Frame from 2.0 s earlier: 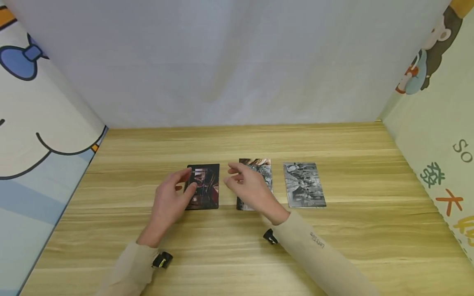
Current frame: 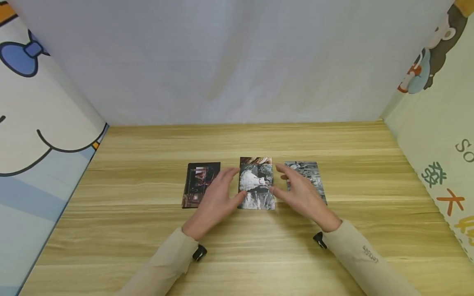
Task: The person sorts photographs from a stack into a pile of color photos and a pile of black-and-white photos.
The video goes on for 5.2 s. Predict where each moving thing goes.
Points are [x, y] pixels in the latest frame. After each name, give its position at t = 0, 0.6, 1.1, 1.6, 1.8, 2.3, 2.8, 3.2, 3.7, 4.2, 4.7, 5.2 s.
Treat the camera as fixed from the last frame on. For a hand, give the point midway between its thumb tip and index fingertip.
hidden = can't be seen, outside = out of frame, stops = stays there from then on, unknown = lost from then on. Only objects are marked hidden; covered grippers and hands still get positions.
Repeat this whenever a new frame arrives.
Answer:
black-and-white photo of a figure in a white dress: [256, 187] [256, 187] [254, 184] [254, 184] [255, 184] [257, 183] [257, 182] [256, 180] [253, 177] [263, 176] [276, 174] [294, 176]
left hand: [240, 178] [241, 180] [242, 182] [243, 183] [243, 183] [242, 181] [238, 179] [236, 177] [237, 178] [247, 175] [262, 174] [274, 173]
right hand: [268, 175] [267, 176] [266, 179] [265, 179] [265, 179] [267, 176] [270, 174] [273, 172] [272, 172] [281, 168] [296, 168] [309, 167]

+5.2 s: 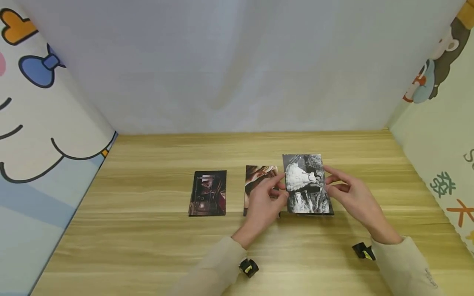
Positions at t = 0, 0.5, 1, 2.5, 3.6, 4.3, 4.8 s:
black-and-white photo of a figure in a white dress: [305, 183] [312, 186] [318, 184] [315, 192] [308, 191] [311, 187] [311, 187]
left hand: [280, 181] [287, 183] [290, 184] [288, 188] [286, 197] [296, 190] [290, 187]
right hand: [315, 175] [321, 176] [325, 177] [318, 183] [316, 185] [321, 178] [320, 168]

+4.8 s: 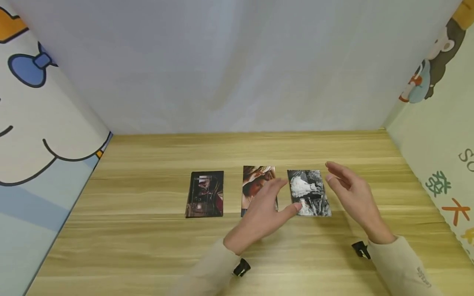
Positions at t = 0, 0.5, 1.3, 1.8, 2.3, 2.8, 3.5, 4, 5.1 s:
left hand: [288, 188] [264, 182] [243, 175] [244, 178] [247, 180] [245, 181] [248, 182] [250, 182] [240, 179]
right hand: [318, 168] [307, 169] [285, 174] [272, 174] [267, 175] [265, 177] [266, 179] [267, 176] [273, 177]

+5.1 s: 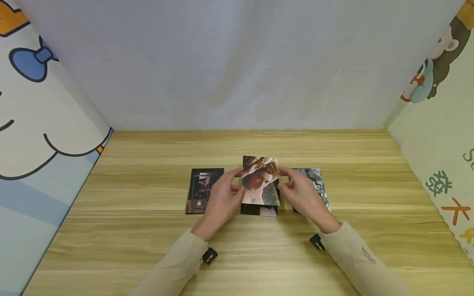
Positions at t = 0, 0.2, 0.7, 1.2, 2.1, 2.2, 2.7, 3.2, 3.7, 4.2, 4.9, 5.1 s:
color close-up photo of a woman: [261, 180] [261, 180] [260, 180] [258, 180] [254, 180] [253, 180] [246, 178] [239, 176] [230, 175] [221, 176] [211, 179] [209, 182]
left hand: [240, 176] [239, 177] [237, 178] [235, 179] [231, 179] [230, 179] [224, 177] [216, 176] [209, 175] [201, 175] [193, 177] [191, 178]
right hand: [273, 175] [274, 175] [275, 175] [274, 175] [270, 176] [269, 176] [263, 174] [255, 170] [248, 170] [240, 170] [230, 171] [227, 173]

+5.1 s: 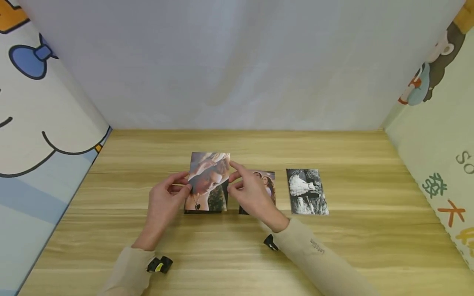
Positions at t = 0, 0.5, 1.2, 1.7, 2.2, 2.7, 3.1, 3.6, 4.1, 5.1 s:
left hand: [190, 177] [186, 179] [187, 181] [189, 182] [188, 185] [187, 178] [200, 175] [223, 179] [238, 184] [244, 188]
right hand: [226, 173] [222, 174] [220, 178] [221, 178] [218, 178] [224, 178] [244, 175] [263, 174] [271, 176] [269, 180]

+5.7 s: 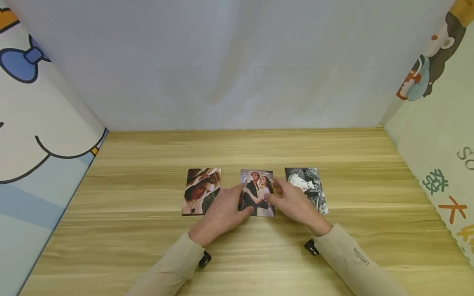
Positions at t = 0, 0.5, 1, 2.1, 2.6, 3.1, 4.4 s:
color photo of an embracing couple: [257, 193] [258, 190] [256, 189] [254, 185] [251, 185] [248, 186] [232, 182]
left hand: [245, 192] [246, 192] [244, 191] [230, 179] [229, 179] [226, 177] [211, 174]
right hand: [265, 182] [268, 179] [268, 179] [270, 177] [267, 177] [264, 176] [249, 173]

